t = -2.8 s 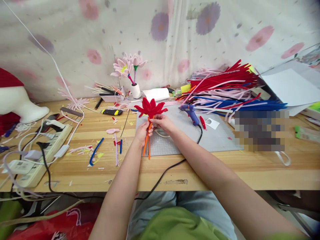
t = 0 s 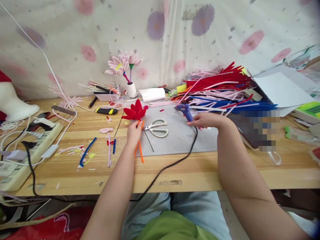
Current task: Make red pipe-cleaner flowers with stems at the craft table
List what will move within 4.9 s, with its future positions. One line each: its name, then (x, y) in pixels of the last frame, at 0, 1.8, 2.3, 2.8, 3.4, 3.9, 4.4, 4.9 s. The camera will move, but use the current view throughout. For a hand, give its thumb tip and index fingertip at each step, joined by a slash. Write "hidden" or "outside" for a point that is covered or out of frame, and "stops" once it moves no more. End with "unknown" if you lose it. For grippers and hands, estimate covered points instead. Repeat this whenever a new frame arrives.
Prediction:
red pipe-cleaner flower: (135, 112) (135, 112) (139, 108) (149, 110) (148, 110) (141, 107) (142, 104) (145, 108)
blue hot glue gun: (186, 111) (184, 110) (181, 111) (172, 117) (172, 118) (179, 111) (178, 108) (173, 113)
orange pipe cleaner: (141, 148) (129, 134) stops
orange pipe cleaner: (138, 142) (123, 136) stops
left hand: (142, 121)/(142, 128) (142, 122)/(139, 123) (151, 123)/(146, 120) (157, 127)/(153, 123) (157, 126)/(153, 122) (151, 121)/(147, 119) (151, 120)/(148, 118) (155, 124)/(151, 120)
right hand: (186, 125)/(196, 128) (178, 113)/(180, 116) (176, 114)/(176, 118) (167, 122)/(172, 125) (167, 123)/(172, 125) (173, 114)/(173, 119) (173, 113)/(172, 117) (168, 116)/(171, 122)

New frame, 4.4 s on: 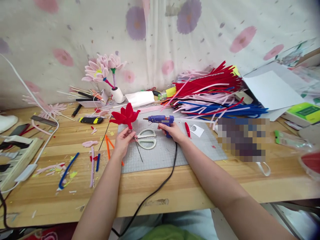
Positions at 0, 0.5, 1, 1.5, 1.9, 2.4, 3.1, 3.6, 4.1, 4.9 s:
red pipe-cleaner flower: (126, 116) (129, 120) (131, 120) (132, 119) (132, 119) (132, 119) (132, 119) (120, 116) (86, 123) (74, 127)
blue hot glue gun: (163, 121) (156, 129) (153, 132) (153, 130) (152, 131) (154, 130) (153, 132) (172, 118) (172, 121) (172, 125)
left hand: (136, 133)/(134, 130) (141, 137)/(138, 131) (142, 138)/(139, 129) (143, 138)/(140, 129) (142, 138)/(139, 128) (143, 138)/(140, 130) (143, 138)/(139, 129) (133, 135)/(130, 127) (105, 129)/(102, 126) (98, 129)/(96, 129)
right hand: (159, 124)/(160, 128) (154, 129)/(159, 133) (149, 131)/(157, 134) (150, 130)/(153, 131) (150, 131)/(153, 132) (152, 131)/(158, 134) (151, 133)/(157, 134) (167, 119)/(171, 121) (173, 127)/(182, 123) (122, 145)/(124, 145)

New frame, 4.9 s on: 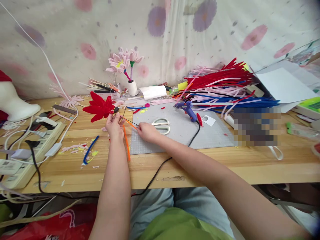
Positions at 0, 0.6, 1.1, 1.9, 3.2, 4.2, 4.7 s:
red pipe-cleaner flower: (100, 107) (142, 105) (144, 104) (144, 105) (145, 104) (139, 109) (141, 109)
orange pipe cleaner: (133, 125) (172, 107) (166, 126) (163, 126) (163, 128) (163, 131) (165, 132)
left hand: (119, 112)/(116, 112) (155, 121)/(152, 116) (157, 122)/(152, 113) (157, 122)/(152, 113) (158, 123)/(153, 112) (149, 116)/(149, 118) (148, 115)/(150, 118)
right hand: (139, 129)/(139, 130) (168, 109)/(168, 110) (157, 118)/(158, 122) (156, 122)/(156, 125) (156, 118)/(154, 124) (151, 124)/(153, 129) (152, 124)/(154, 128)

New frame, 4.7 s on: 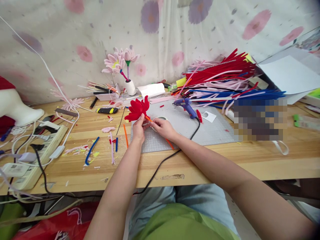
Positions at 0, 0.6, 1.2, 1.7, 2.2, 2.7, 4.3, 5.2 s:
red pipe-cleaner flower: (138, 109) (137, 109) (137, 110) (142, 105) (136, 109) (138, 108) (106, 105) (137, 112)
orange pipe cleaner: (160, 131) (161, 132) (161, 132) (162, 131) (159, 134) (160, 136) (121, 138) (159, 136)
orange pipe cleaner: (126, 137) (126, 137) (126, 137) (126, 137) (126, 137) (126, 137) (125, 134) (170, 122)
left hand: (146, 115)/(148, 117) (148, 117)/(148, 119) (146, 116)/(148, 118) (147, 115)/(145, 119) (146, 115)/(145, 118) (146, 115)/(147, 118) (112, 115)/(111, 108) (147, 120)/(146, 119)
right hand: (150, 123)/(152, 127) (151, 123)/(151, 128) (150, 122)/(151, 127) (153, 119)/(154, 123) (148, 123)/(150, 128) (149, 126)/(152, 128) (127, 134)/(129, 134) (166, 120)/(167, 121)

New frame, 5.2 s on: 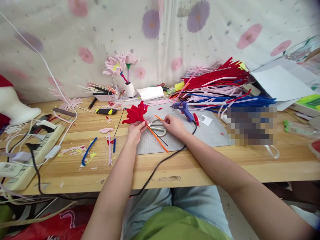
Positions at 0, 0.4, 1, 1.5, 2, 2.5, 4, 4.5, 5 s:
blue hot glue gun: (183, 109) (183, 109) (182, 102) (159, 109) (157, 109) (158, 109) hidden (184, 108) (184, 108)
orange pipe cleaner: (167, 124) (171, 129) (171, 129) (171, 129) (171, 129) (171, 129) (171, 129) (168, 124) (154, 127)
left hand: (146, 121)/(144, 120) (149, 124)/(145, 119) (152, 124)/(145, 121) (153, 124)/(147, 119) (153, 125)/(147, 119) (153, 125)/(147, 119) (150, 122)/(143, 119) stops
right hand: (164, 122)/(165, 123) (181, 120)/(189, 124) (178, 107)/(178, 108) (156, 116)/(158, 114) stops

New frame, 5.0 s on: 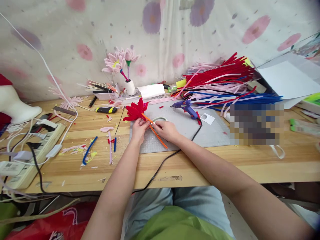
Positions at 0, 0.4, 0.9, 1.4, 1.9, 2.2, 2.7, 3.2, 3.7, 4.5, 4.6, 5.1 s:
red pipe-cleaner flower: (137, 111) (136, 111) (137, 111) (136, 111) (136, 111) (135, 111) (135, 111) (137, 110) (134, 111) (136, 109) (135, 108) (110, 108)
orange pipe cleaner: (158, 137) (158, 137) (158, 136) (157, 136) (157, 136) (157, 136) (160, 135) (163, 133) (161, 133) (162, 132) (162, 131) (133, 135)
orange pipe cleaner: (154, 127) (155, 130) (155, 131) (154, 131) (154, 131) (154, 131) (158, 132) (161, 130) (160, 131) (159, 129) (160, 129) (133, 133)
left hand: (151, 122)/(146, 119) (147, 122)/(145, 119) (143, 117)/(145, 119) (142, 116)/(144, 118) (143, 117)/(145, 118) (144, 117)/(144, 118) (143, 117)/(144, 118) (143, 114)/(147, 117) (144, 116)/(144, 118) (141, 113)/(148, 115) (142, 114)/(148, 114) (117, 115)/(119, 114)
right hand: (153, 125)/(155, 130) (153, 127)/(154, 131) (153, 128)/(154, 131) (154, 128)/(154, 132) (153, 129)/(154, 132) (153, 129)/(155, 133) (151, 123)/(153, 127) (151, 125)/(152, 129) (150, 126)/(151, 131) (152, 124)/(152, 129) (152, 124)/(152, 129) (157, 130)/(156, 126)

